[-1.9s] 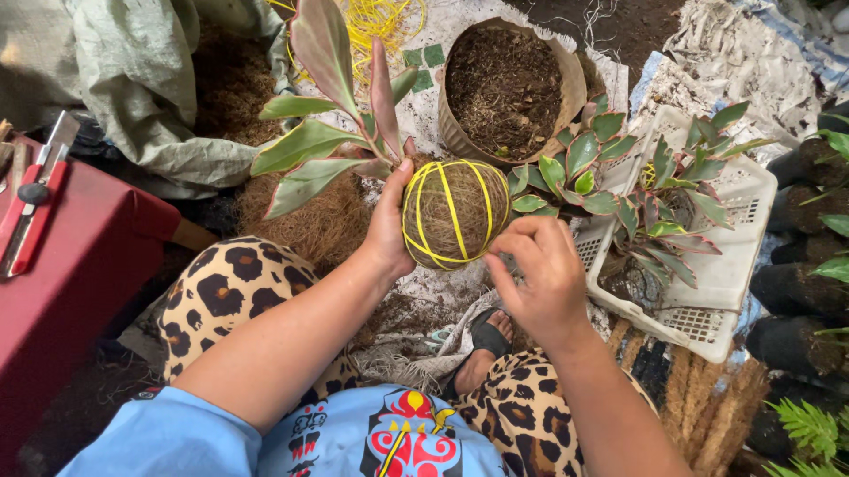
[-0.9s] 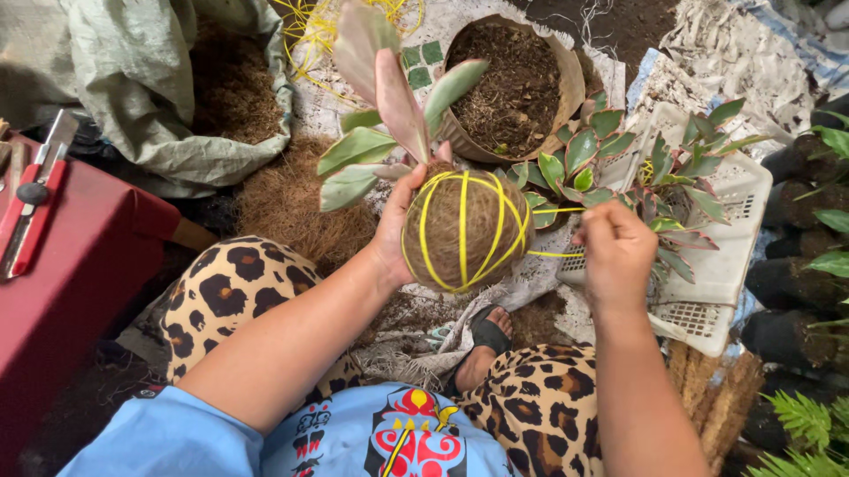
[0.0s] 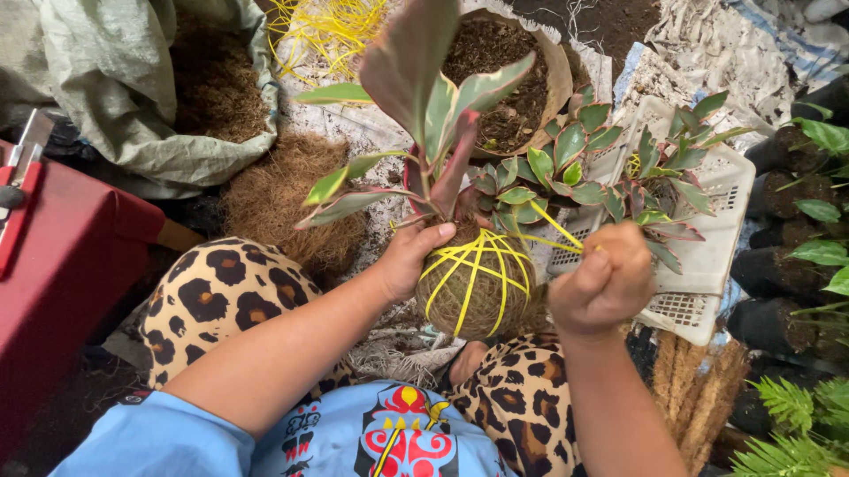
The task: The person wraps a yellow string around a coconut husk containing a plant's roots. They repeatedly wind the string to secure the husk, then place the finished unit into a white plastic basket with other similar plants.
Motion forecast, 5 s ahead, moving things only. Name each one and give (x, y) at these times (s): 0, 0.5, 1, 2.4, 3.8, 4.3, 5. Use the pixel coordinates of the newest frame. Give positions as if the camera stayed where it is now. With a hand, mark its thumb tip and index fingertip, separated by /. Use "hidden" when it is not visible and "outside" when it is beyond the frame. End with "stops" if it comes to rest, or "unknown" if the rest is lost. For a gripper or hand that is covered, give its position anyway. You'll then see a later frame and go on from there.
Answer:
variegated plant with coconut husk root ball: (470, 265) (429, 196) (454, 194) (474, 252) (414, 178) (444, 224) (424, 194)
yellow string: (501, 244) (437, 217) (433, 226) (487, 228) (433, 229) (504, 231) (460, 240)
left hand: (449, 228)/(461, 152) (378, 159)/(408, 149) (407, 166)/(426, 156) (448, 197)/(486, 196) (361, 148)/(410, 145) (412, 169)/(458, 176) (375, 149)/(413, 151)
right hand: (597, 242)/(596, 249) (461, 300)/(461, 267) (439, 288)/(452, 295) (539, 204)/(536, 219) (444, 291)/(449, 290) (619, 181)/(597, 190) (485, 265)/(472, 265)

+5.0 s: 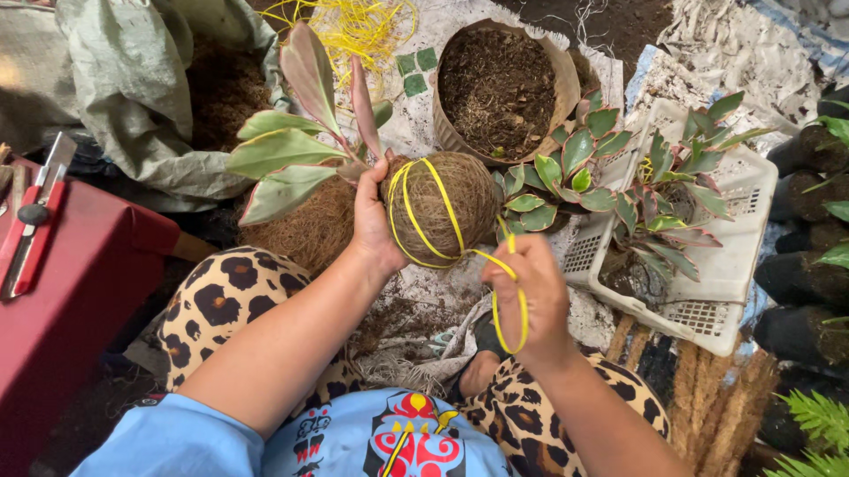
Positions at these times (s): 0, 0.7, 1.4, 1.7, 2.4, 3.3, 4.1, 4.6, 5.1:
variegated plant with coconut husk root ball: (431, 203) (425, 196) (466, 262) (464, 262) (419, 190) (399, 176) (421, 199) (419, 200) (412, 188)
yellow string: (464, 249) (460, 249) (512, 215) (549, 243) (519, 246) (422, 243) (443, 251) stops
left hand: (382, 160)/(419, 161) (380, 163)/(430, 158) (449, 210)/(487, 208) (456, 219)/(475, 210) (372, 154)/(408, 158) (343, 137)/(392, 140) (369, 152)/(413, 162) (370, 155)/(409, 160) (371, 156)/(423, 157)
right hand: (489, 274)/(477, 273) (471, 266)/(481, 265) (574, 207)/(566, 204) (615, 232)/(601, 254) (581, 293)/(563, 303) (461, 353)/(450, 314) (468, 256)/(478, 251) (474, 260)/(488, 277) (474, 263)/(484, 267)

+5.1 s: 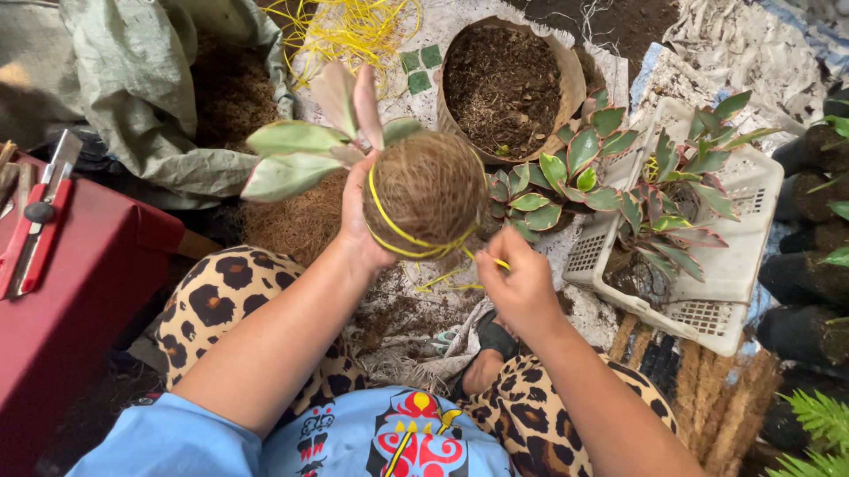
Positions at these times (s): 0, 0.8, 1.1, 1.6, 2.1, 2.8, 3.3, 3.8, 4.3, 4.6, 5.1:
variegated plant with coconut husk root ball: (417, 187) (462, 252) (425, 193) (449, 226) (464, 264) (465, 295) (474, 287) (469, 292) (465, 287) (467, 284) (473, 265)
yellow string: (448, 248) (507, 251) (449, 256) (430, 189) (477, 245) (480, 291) (484, 280) (480, 290) (480, 281) (484, 279) (504, 283)
left hand: (375, 155)/(427, 156) (445, 199)/(474, 207) (379, 151)/(416, 154) (413, 161)/(452, 175) (464, 212)/(483, 214) (430, 213)/(474, 218) (481, 257)/(469, 232) (437, 223)/(467, 228) (413, 229)/(449, 226) (414, 218)/(453, 201) (465, 219)/(483, 214)
right hand: (478, 262)/(489, 266) (604, 226)/(589, 242) (493, 323)/(497, 317) (494, 254)/(487, 218) (579, 229)/(563, 258) (502, 289)/(515, 303) (549, 255)/(551, 276) (515, 277)/(516, 259) (509, 264)/(519, 279) (519, 262)/(538, 285) (555, 270)/(566, 290)

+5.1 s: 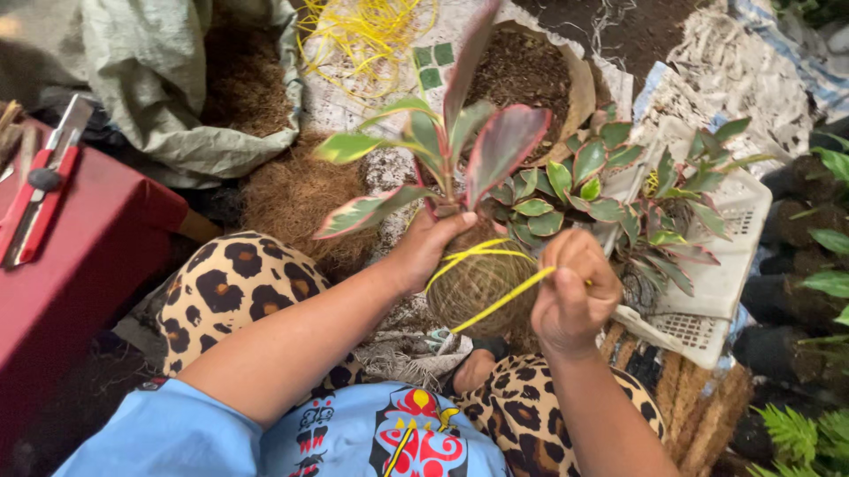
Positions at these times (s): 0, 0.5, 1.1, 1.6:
variegated plant with coconut husk root ball: (475, 265) (450, 210) (462, 268) (461, 250)
yellow string: (511, 285) (500, 282) (485, 248) (554, 255)
left hand: (471, 219)/(488, 216) (413, 158)/(452, 169) (469, 226)/(481, 216) (448, 205)/(447, 197)
right hand: (564, 276)/(571, 296) (491, 290)/(507, 274) (544, 272)/(529, 232) (542, 269)/(544, 260)

